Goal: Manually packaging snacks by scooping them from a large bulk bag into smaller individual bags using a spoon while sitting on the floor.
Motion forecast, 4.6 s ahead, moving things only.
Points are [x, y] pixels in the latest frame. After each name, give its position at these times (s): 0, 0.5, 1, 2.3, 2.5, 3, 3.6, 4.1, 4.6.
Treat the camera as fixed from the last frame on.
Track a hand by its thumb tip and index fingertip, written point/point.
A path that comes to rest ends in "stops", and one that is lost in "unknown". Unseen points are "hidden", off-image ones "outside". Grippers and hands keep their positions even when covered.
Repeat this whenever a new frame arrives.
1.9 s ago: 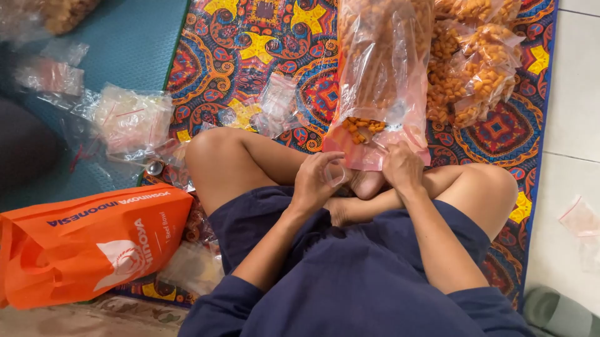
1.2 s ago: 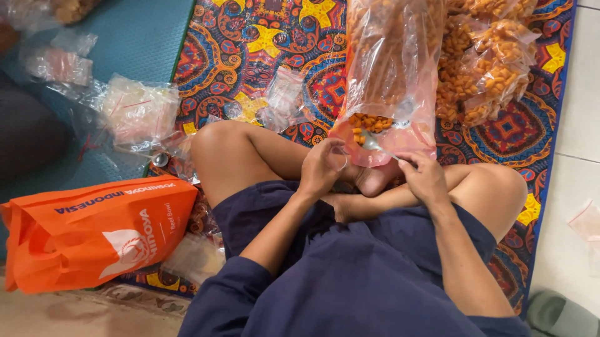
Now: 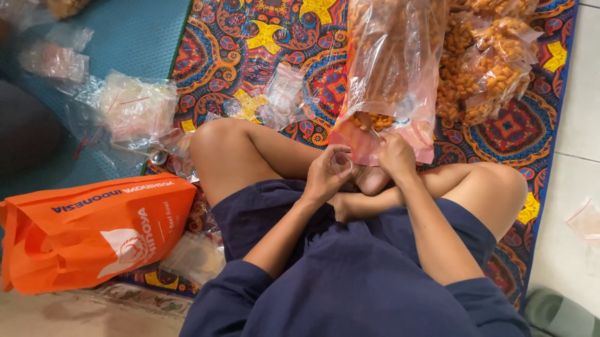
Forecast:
metal spoon: [373, 131] [363, 139] [376, 167] [375, 133] [375, 134] [378, 145] [379, 171] [386, 142] [375, 144]
left hand: [357, 171]/[349, 151] [353, 170]/[346, 150] [357, 174]/[348, 152] [360, 173]/[352, 152] [358, 172]/[350, 152] [358, 175]/[350, 152] [368, 176]/[360, 147] [368, 180]/[356, 154] [364, 181]/[354, 152]
right hand: [382, 145]/[380, 136] [376, 152]/[373, 145] [402, 187]/[391, 176] [386, 145]/[379, 135] [387, 146]/[380, 137] [395, 161]/[389, 153] [404, 193]/[391, 177] [399, 162]/[396, 153] [391, 159]/[384, 150]

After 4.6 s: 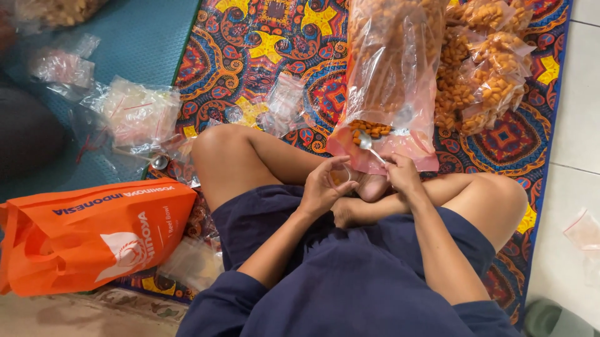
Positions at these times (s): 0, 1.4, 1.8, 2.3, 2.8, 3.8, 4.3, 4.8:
metal spoon: [372, 151] [368, 140] [369, 155] [384, 167] [383, 140] [373, 149] [395, 175] [407, 150]
small clear zip bag: [339, 175] [340, 175] [338, 171] [349, 166] [344, 169] [344, 168] [359, 174] [353, 172]
left hand: [361, 185]/[351, 157] [357, 184]/[350, 162] [356, 180]/[347, 154] [364, 177]/[354, 147] [362, 179]/[352, 148] [362, 180]/[350, 148] [371, 187]/[365, 151] [367, 182]/[360, 153]
right hand: [387, 165]/[380, 156] [374, 156]/[371, 144] [384, 170]/[379, 161] [411, 189]/[396, 174] [395, 161]/[390, 148] [396, 164]/[386, 156] [426, 185]/[415, 176] [429, 165]/[426, 162]

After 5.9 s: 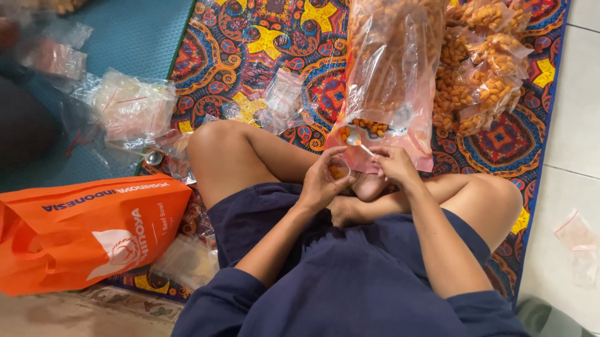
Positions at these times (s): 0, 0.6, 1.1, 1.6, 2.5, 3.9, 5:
metal spoon: [363, 147] [388, 162] [401, 148] [379, 143] [361, 142] [387, 162] [361, 140]
right hand: [377, 158]/[371, 150] [414, 172]/[401, 165] [429, 174]/[425, 169] [393, 160]/[391, 152] [368, 153]/[362, 144] [408, 188]/[396, 169] [371, 148]/[365, 141]

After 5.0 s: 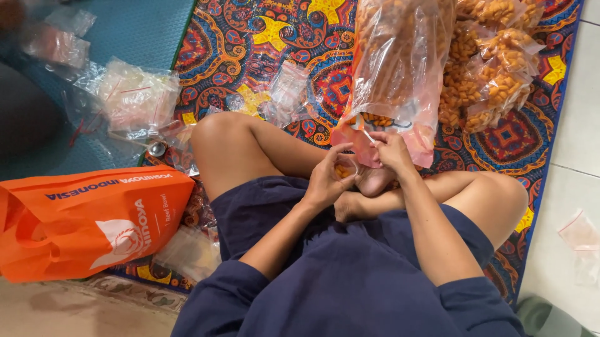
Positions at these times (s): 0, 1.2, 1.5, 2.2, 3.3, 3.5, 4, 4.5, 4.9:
metal spoon: [367, 135] [395, 157] [380, 159] [379, 148] stops
small clear zip bag: [345, 168] [353, 166] [366, 172] [406, 181] [401, 195] [403, 198] [413, 205] [414, 208] [417, 212]
left hand: [356, 180]/[352, 145] [367, 180]/[361, 137] [379, 182]/[382, 135] [406, 197]/[404, 169] [415, 207]/[415, 186] [417, 206]/[416, 197] [411, 206]/[411, 197] [408, 207]/[409, 200] [408, 210]/[409, 201]
right hand: [376, 143]/[370, 135] [411, 170]/[402, 157] [376, 183]/[380, 170] [389, 200]/[403, 178] [418, 196]/[421, 195] [419, 199]/[420, 199] [423, 206]/[426, 203] [423, 210]/[428, 206] [427, 215]/[429, 207]

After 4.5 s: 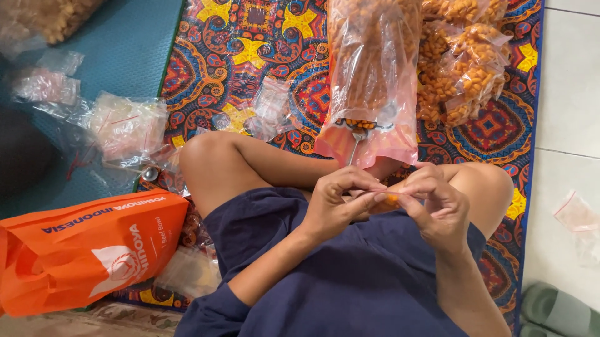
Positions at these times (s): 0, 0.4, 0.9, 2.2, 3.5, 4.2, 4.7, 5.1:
small clear zip bag: [388, 198] [390, 200] [386, 205] [350, 248] [379, 178] [494, 120] [462, 84] [463, 83]
left hand: [382, 197]/[381, 189] [382, 200]/[382, 190] [386, 211]/[382, 206] [344, 256]/[335, 249] [387, 200]/[374, 173] [276, 117]/[270, 103] [284, 144]/[289, 123] [291, 107]/[285, 111]
right hand: [397, 198]/[401, 194] [400, 202]/[401, 194] [386, 209]/[387, 208] [360, 264]/[366, 259] [375, 199]/[377, 183] [496, 116]/[501, 119] [457, 100]/[469, 89] [464, 100]/[469, 87]

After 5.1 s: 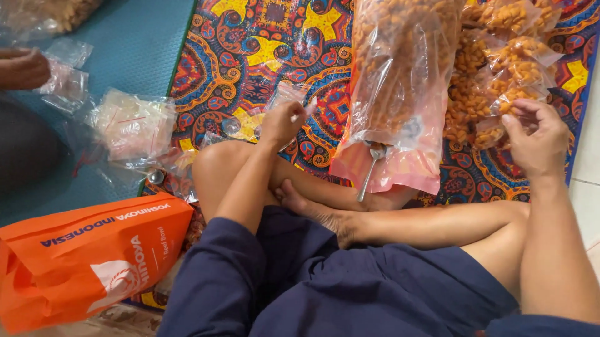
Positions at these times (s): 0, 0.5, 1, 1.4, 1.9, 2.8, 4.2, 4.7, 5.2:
small clear zip bag: [513, 101] [498, 135] [498, 135] [498, 135] [498, 135] [498, 135] [498, 135] [498, 135] hidden
small clear zip bag: [296, 105] [381, 211] [390, 212] [384, 220] [381, 230] [381, 240] [375, 206] [360, 146] [319, 75]
left hand: [306, 113]/[300, 117] [375, 229]/[377, 219] [384, 222]/[386, 203] [381, 228]/[383, 210] [383, 232]/[388, 205] [385, 231]/[394, 209] [381, 230]/[400, 187] [369, 165]/[359, 118] [340, 88]/[340, 75]
right hand: [509, 119]/[518, 104] [383, 223]/[394, 193] [400, 216]/[409, 200] [387, 229]/[392, 218] [385, 229]/[389, 226] [379, 239]/[385, 239] [401, 221]/[391, 209] [412, 168]/[405, 142] [465, 67]/[471, 70]

